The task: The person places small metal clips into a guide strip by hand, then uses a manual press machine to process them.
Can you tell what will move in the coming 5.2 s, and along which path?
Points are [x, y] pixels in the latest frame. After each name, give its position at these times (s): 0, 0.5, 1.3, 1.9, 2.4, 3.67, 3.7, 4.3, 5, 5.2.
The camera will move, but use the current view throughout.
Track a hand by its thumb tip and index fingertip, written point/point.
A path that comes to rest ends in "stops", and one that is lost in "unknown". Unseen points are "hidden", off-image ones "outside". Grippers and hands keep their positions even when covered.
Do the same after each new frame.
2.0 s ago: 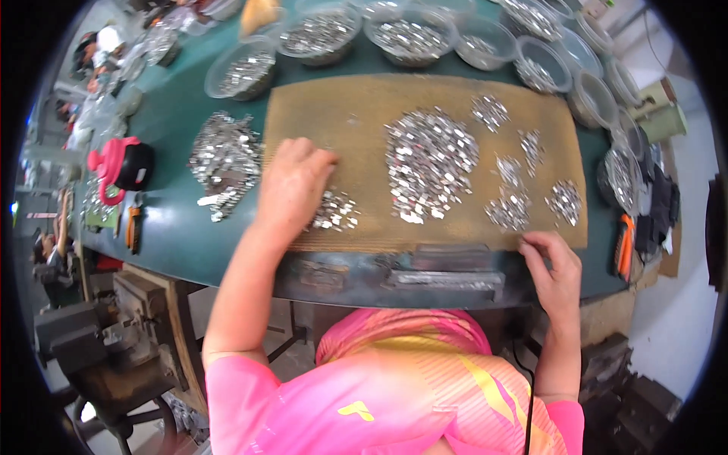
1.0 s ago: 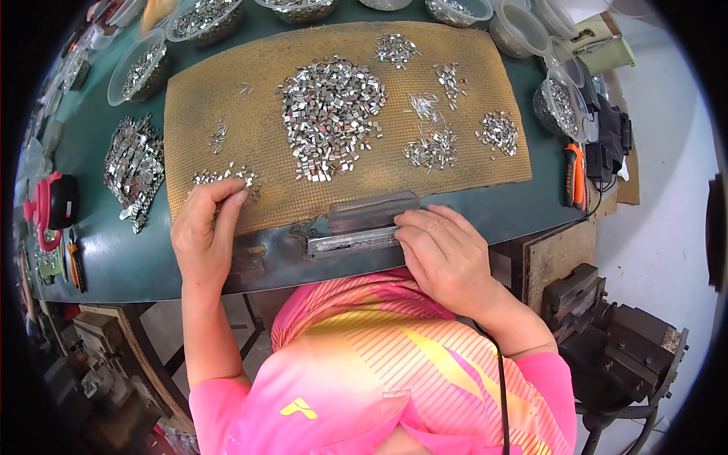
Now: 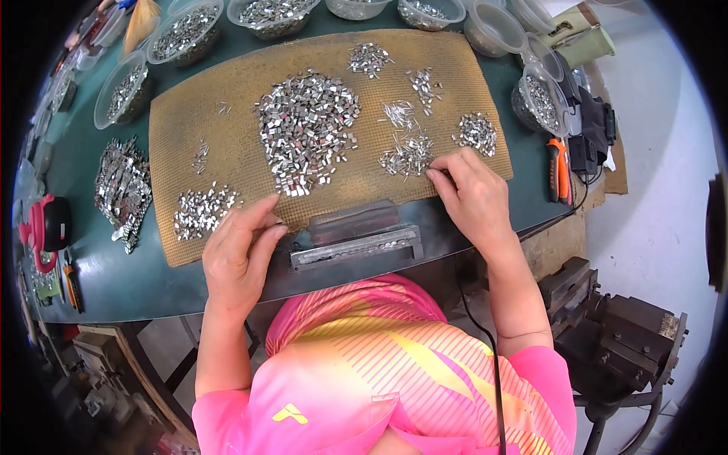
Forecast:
left hand: [277, 228]/[274, 201] [301, 238]/[299, 229] [348, 253]/[351, 248] [360, 264]/[361, 242] [368, 266]/[369, 240] [216, 171]/[209, 167] [217, 171]/[209, 167] [199, 167]/[193, 164] [185, 183]/[182, 174] [181, 180]/[180, 167]
right hand: [433, 174]/[440, 170] [427, 192]/[432, 184] [440, 171]/[442, 165] [264, 149]/[239, 138] [270, 156]/[241, 151] [275, 148]/[277, 141] [282, 150]/[284, 141] [387, 242]/[385, 235] [392, 248]/[386, 239] [399, 248]/[391, 238]

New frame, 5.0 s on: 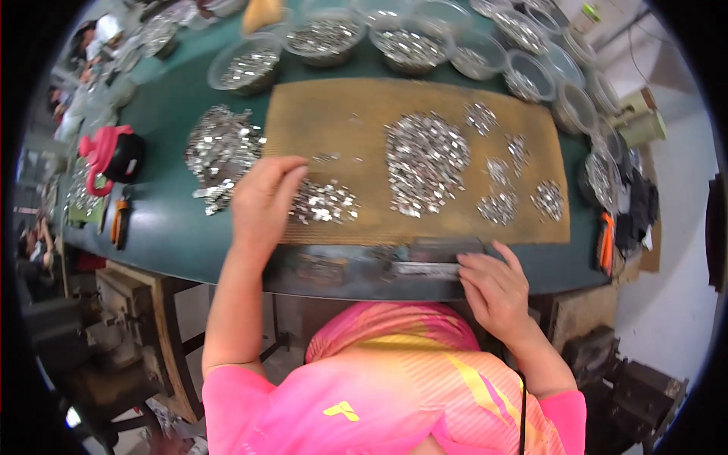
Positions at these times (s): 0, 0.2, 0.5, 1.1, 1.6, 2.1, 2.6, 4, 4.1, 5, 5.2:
left hand: [298, 172]/[298, 163] [296, 167]/[299, 156] [306, 160]/[309, 151] [321, 161]/[317, 154] [316, 157]/[312, 153] [326, 175]/[324, 171] [374, 228]/[370, 222] [406, 250]/[411, 236] [408, 250]/[413, 235] [421, 261]/[438, 238] [408, 259]/[419, 244]
right hand: [465, 280]/[463, 271] [469, 282]/[467, 272] [449, 232]/[436, 218] [368, 164]/[362, 159] [415, 191]/[417, 186] [467, 272]/[467, 269] [461, 282]/[459, 270] [456, 287]/[452, 271] [457, 288]/[452, 271] [450, 271]/[452, 264] [446, 273]/[449, 266]

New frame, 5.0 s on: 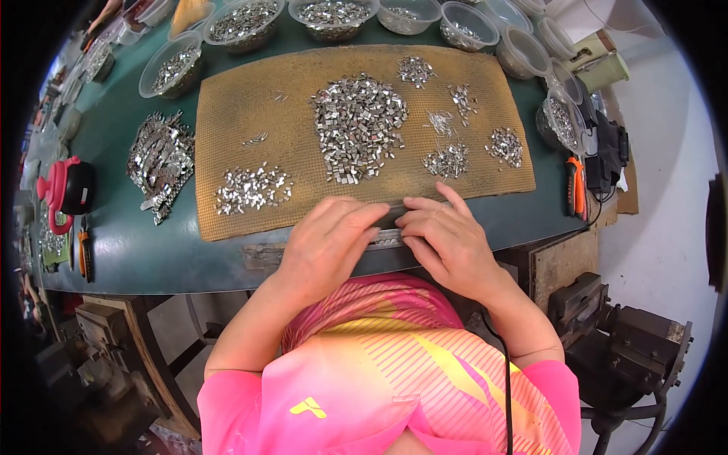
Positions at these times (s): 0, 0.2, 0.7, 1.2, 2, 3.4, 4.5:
hinged metal guide jig: [387, 239] [380, 240] [405, 239] [397, 244] [472, 251] [566, 320] [575, 321]
left hand: [372, 233]/[384, 205] [358, 232]/[365, 214] [377, 256]/[398, 236] [361, 264]/[370, 230] [439, 242]/[451, 218] [530, 334]/[543, 325] [547, 324]/[561, 318]
right hand: [407, 239]/[408, 231] [403, 242]/[404, 233] [441, 251]/[438, 222] [443, 269]/[446, 220] [482, 296]/[507, 266] [515, 385]/[531, 383] outside

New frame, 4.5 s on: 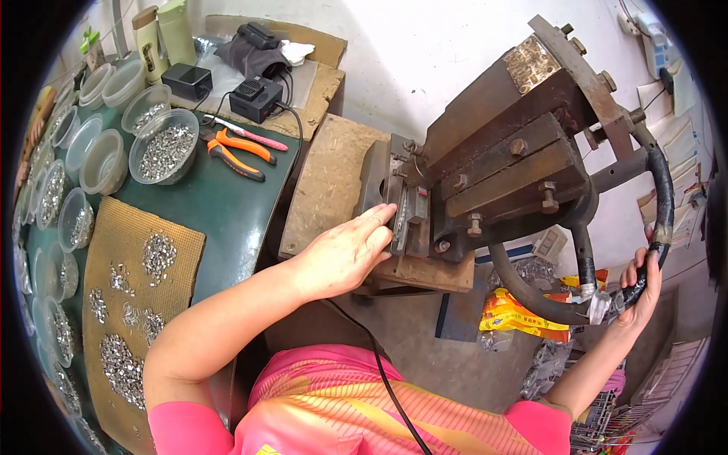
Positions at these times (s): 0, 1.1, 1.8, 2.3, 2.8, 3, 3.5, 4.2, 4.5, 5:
hinged metal guide jig: [400, 216] [402, 205] [401, 207] [397, 209] [402, 211] [398, 214] [393, 214] [335, 237] [203, 387] [206, 423]
left hand: [382, 255]/[382, 238] [407, 248]/[400, 195] [407, 247]/[399, 194] [404, 248]/[396, 196] [407, 249]/[399, 197] [405, 248]/[396, 197] [408, 250]/[398, 197] [325, 260]/[307, 254] [202, 432]/[188, 422] [206, 431]/[185, 423]
right hand: [653, 252]/[649, 231] [657, 231]/[653, 222] [656, 230]/[651, 220] [616, 280]/[621, 272] [602, 293]/[607, 288] [626, 278]/[629, 268] [602, 293]/[605, 288] [590, 298]/[627, 299] [268, 306]/[243, 283] [204, 339]/[188, 340]

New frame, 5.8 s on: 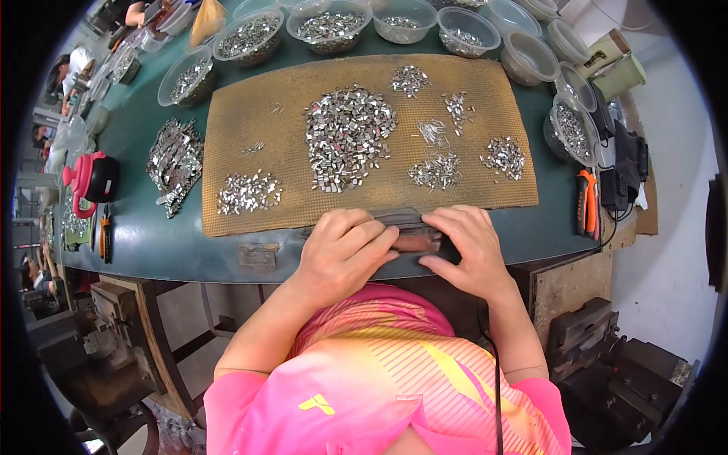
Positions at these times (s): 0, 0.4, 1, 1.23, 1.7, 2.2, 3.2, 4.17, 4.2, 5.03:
hinged metal guide jig: [404, 241] [361, 238] [369, 234] [382, 237] [344, 243] stops
assembled strip of metal clips: hidden [378, 233] [376, 233] [312, 200] [197, 142] hidden hidden hidden hidden hidden
handful of small metal clips: hidden hidden hidden hidden hidden hidden hidden [272, 35] [273, 34] [254, 22]
left hand: [388, 257]/[394, 230] [243, 286]/[226, 252] [364, 250]/[363, 227] [376, 248]/[375, 234] [197, 153]/[186, 141] [195, 81]/[195, 74] [214, 64]/[211, 64] [282, 30]/[275, 30] [281, 30]/[274, 30] [266, 9]/[266, 17]
right hand: [429, 250]/[429, 217] [424, 253]/[424, 217] [445, 235]/[447, 207] [468, 227]/[460, 212] [469, 224]/[463, 211] stops

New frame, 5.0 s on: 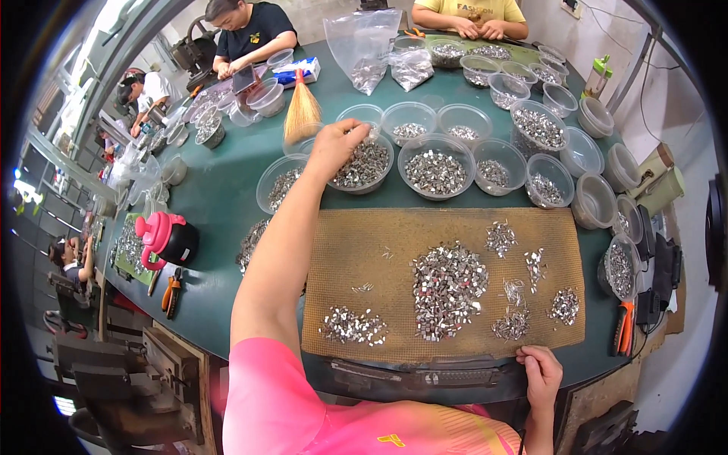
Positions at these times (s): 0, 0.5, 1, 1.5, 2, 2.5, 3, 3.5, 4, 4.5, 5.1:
handful of small metal clips: [355, 136] [358, 233] [372, 246] [379, 277] [379, 278] [369, 274] stops
left hand: [369, 127]/[365, 132] [374, 231]/[365, 225] [377, 247]/[367, 244] [397, 275]/[392, 271] [369, 277]/[375, 272] [391, 207]/[384, 202] [383, 195]/[380, 193] [383, 198]/[375, 193] [372, 195]/[371, 194] [379, 198]/[375, 194] [377, 197]/[371, 192]

